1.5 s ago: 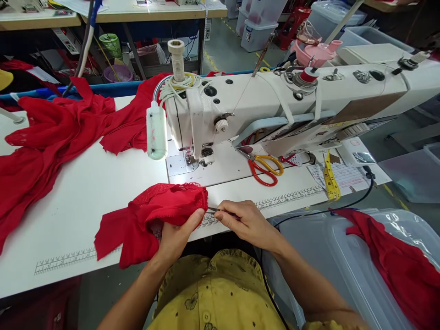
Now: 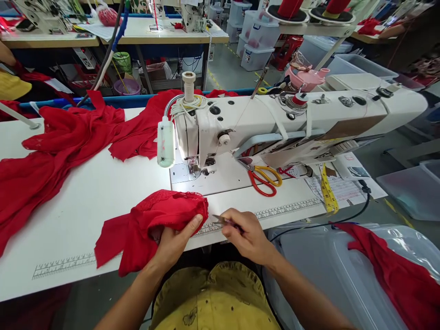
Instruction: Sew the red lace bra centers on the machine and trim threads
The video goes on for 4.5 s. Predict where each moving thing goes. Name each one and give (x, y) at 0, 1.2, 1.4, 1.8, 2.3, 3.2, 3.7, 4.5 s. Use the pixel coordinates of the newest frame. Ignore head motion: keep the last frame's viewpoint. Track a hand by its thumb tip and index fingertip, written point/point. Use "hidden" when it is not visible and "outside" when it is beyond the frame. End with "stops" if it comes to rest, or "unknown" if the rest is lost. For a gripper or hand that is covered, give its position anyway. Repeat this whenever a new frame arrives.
pink thread snips: (227, 223) (232, 228) (228, 228) (227, 227) (227, 226) (226, 226) (225, 221) (233, 213)
left hand: (201, 215)/(197, 211) (203, 214)/(199, 206) (204, 214)/(200, 208) (204, 216)/(199, 211) (203, 216)/(199, 211) (204, 217)/(199, 214) (206, 217)/(203, 211) (197, 212)/(188, 198)
right hand: (213, 228)/(220, 228) (223, 228)/(225, 223) (218, 227)/(225, 231) (217, 225)/(227, 234) (216, 226)/(228, 235) (214, 225)/(230, 237) (212, 223)/(215, 218) (223, 210)/(220, 201)

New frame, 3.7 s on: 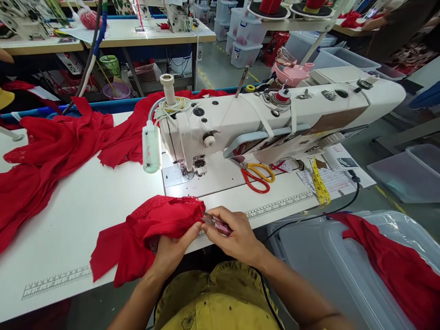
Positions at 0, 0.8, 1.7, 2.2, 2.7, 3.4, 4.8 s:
red lace bra piece: (153, 228) (148, 228) (137, 243) (160, 256) (156, 260) (180, 215) (185, 206)
pink thread snips: (218, 224) (226, 214) (237, 188) stops
left hand: (200, 220)/(197, 214) (190, 216)/(182, 202) (188, 220)/(186, 209) (151, 232)/(160, 202) (176, 252)/(190, 245) (129, 215)/(131, 199) (192, 221)/(190, 207)
right hand: (206, 226)/(209, 221) (217, 212)/(214, 203) (190, 206)/(191, 217) (198, 214)/(199, 222) (191, 267)/(188, 245) (209, 195)/(206, 185) (196, 209)/(190, 206)

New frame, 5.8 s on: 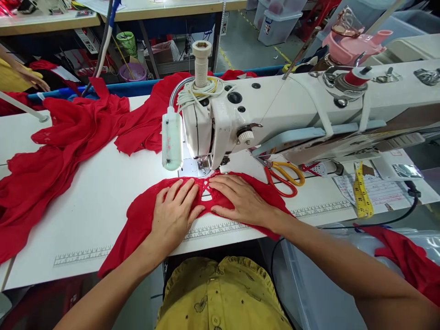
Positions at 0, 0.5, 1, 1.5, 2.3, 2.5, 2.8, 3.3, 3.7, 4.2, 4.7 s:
red lace bra piece: (204, 194) (204, 196) (191, 233) (174, 256) (185, 259) (184, 260) (184, 270) (187, 262) (185, 254) stops
pink thread snips: (260, 189) (260, 189) (260, 189) (260, 189) (260, 189) (260, 189) (260, 189) (260, 189) (250, 185) (228, 224) (227, 226)
left hand: (202, 203)/(199, 185) (198, 199)/(194, 182) (195, 197)/(190, 202) (194, 227)/(187, 217) (205, 227)/(206, 227) (210, 235)/(205, 231) (216, 252)/(210, 250) (209, 234)/(202, 228) (197, 211)/(190, 226) (202, 210)/(203, 224) (207, 215)/(204, 226)
right hand: (214, 207)/(207, 185) (219, 192)/(215, 177) (191, 302)/(182, 279) (199, 220)/(199, 224) (213, 223)/(209, 225) (216, 225)/(205, 226) (214, 236)/(212, 244) (228, 200)/(225, 201) (255, 187)/(249, 186) (216, 225)/(241, 233) (214, 224)/(242, 234)

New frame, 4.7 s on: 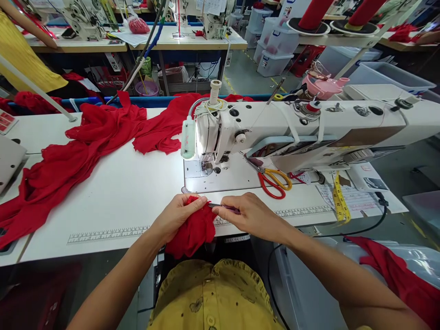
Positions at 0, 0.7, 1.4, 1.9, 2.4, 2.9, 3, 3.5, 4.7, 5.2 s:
red lace bra piece: (192, 230) (195, 233) (196, 238) (198, 238) (144, 234) (157, 190) (154, 189) (153, 189) (152, 181) (153, 181)
pink thread snips: (225, 208) (230, 208) (227, 209) (224, 210) (165, 203) (227, 184) (232, 181) (245, 175) stops
left hand: (210, 197)/(207, 210) (215, 212)/(212, 213) (216, 222)/(212, 226) (215, 214)/(213, 225) (145, 197)/(147, 197) (197, 174)/(192, 174) (197, 173)/(190, 173) (193, 184)/(201, 181) (196, 179)/(204, 171) (194, 178)/(203, 173)
right hand: (215, 207)/(237, 217) (218, 212)/(216, 208) (226, 221)/(217, 223) (210, 217)/(212, 219) (161, 205)/(170, 208) (223, 187)/(228, 186) (227, 184)/(232, 179) (217, 187)/(201, 183) (221, 183)/(206, 179) (222, 184)/(208, 182)

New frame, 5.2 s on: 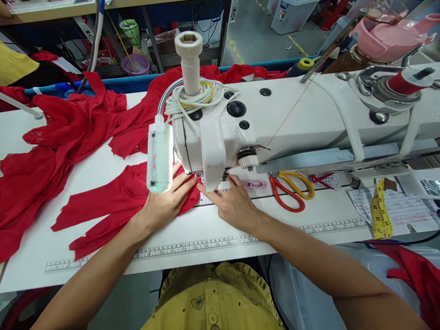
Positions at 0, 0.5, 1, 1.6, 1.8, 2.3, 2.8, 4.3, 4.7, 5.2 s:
pink-handled awl: hidden hidden hidden hidden hidden hidden hidden (213, 204) (201, 200) (201, 198)
left hand: (185, 190)/(197, 182) (186, 189)/(197, 181) (186, 188)/(198, 180) (186, 188)/(198, 179) (184, 187)/(196, 181) (198, 198)/(196, 185) (193, 193)/(196, 189) (191, 195)/(198, 189) stops
right hand: (221, 195)/(203, 192) (222, 195)/(209, 195) (222, 193)/(213, 198) (217, 195)/(204, 194) (218, 196)/(214, 202) (224, 188)/(213, 184) (219, 189)/(198, 179) (233, 204)/(230, 190) (211, 199)/(211, 186) (213, 199)/(210, 190)

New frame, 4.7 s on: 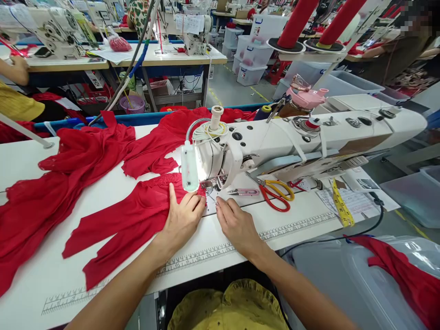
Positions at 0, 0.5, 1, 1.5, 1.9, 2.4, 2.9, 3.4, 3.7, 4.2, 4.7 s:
red lace bra piece: (141, 214) (142, 212) (144, 210) (149, 208) (151, 207) (151, 207) (152, 206) (151, 206) (151, 207) (145, 207) (138, 214)
pink-handled awl: (215, 202) (215, 200) (215, 197) (219, 192) (219, 193) (219, 193) (219, 192) (231, 194) (231, 194) (232, 196) (252, 178)
left hand: (200, 206)/(206, 199) (200, 205)/(206, 198) (199, 205)/(206, 199) (202, 204)/(207, 197) (201, 203)/(208, 196) (201, 203)/(208, 196) (200, 202)/(209, 195) (196, 203)/(208, 196) (194, 202)/(207, 195) (196, 196)/(203, 190) (179, 222)/(192, 218)
right hand: (218, 206)/(216, 196) (220, 207)/(215, 200) (224, 211)/(218, 197) (228, 209)/(221, 195) (230, 209)/(219, 197) (228, 208)/(220, 196) (231, 210)/(223, 197) (232, 205)/(228, 199) (233, 206)/(228, 200) (233, 207)/(228, 200) (255, 181)/(256, 180)

